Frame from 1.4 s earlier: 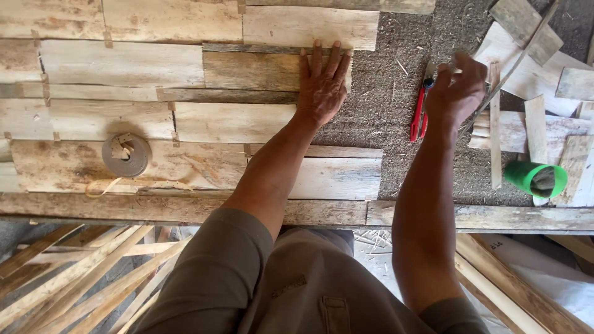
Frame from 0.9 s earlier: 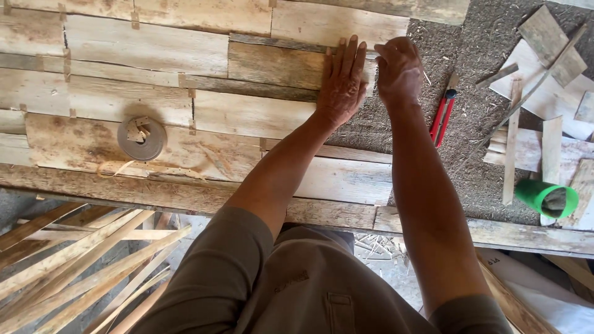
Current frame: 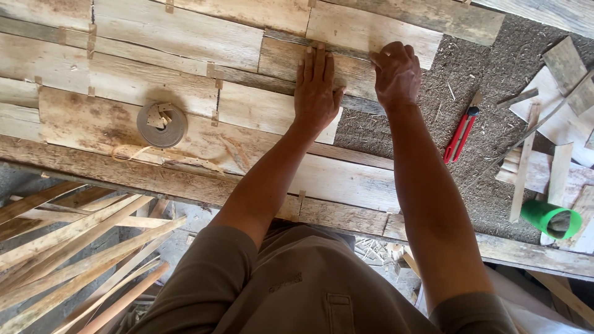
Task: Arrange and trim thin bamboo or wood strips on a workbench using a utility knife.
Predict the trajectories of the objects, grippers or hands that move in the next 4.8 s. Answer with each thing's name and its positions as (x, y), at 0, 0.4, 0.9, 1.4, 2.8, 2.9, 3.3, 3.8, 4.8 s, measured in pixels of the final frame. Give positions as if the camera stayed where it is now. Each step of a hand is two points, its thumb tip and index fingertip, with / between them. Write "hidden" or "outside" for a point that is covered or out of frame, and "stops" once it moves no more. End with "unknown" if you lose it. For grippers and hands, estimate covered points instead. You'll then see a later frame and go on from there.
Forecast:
thin dark gray wood strip: (321, 45) (322, 45) (364, 45) (425, 103) (446, 121) (448, 121) stops
red utility knife: (462, 129) (462, 129) (462, 129) (462, 129) (485, 90) (481, 87) (474, 84) stops
left hand: (344, 87)/(328, 52) (347, 88)/(328, 52) (348, 86)/(328, 51) (418, 111)/(421, 107) (438, 138)/(436, 122) (436, 151)/(446, 118) (436, 158)/(445, 121) (437, 156)/(442, 120) (430, 159)/(453, 115)
right hand: (373, 60)/(371, 57) (375, 57)/(376, 58) (395, 70)/(395, 73) (415, 137)/(413, 137) (472, 108)/(498, 78) (462, 107)/(494, 76) (454, 106)/(485, 75) (452, 105)/(484, 75) (460, 107)/(479, 74)

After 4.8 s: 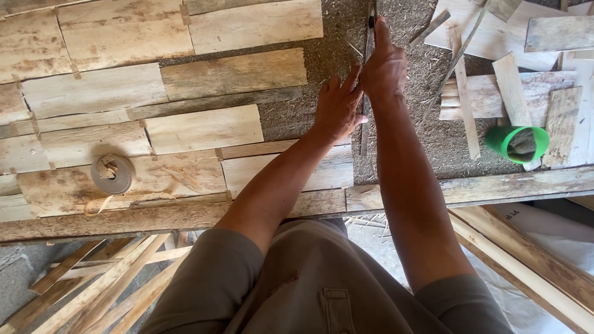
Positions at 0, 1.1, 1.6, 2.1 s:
red utility knife: (373, 32) (373, 55) (374, 64) (373, 82)
right hand: (377, 62)/(379, 23) (383, 76)/(381, 45) (384, 81)/(381, 52) (382, 93)/(378, 70)

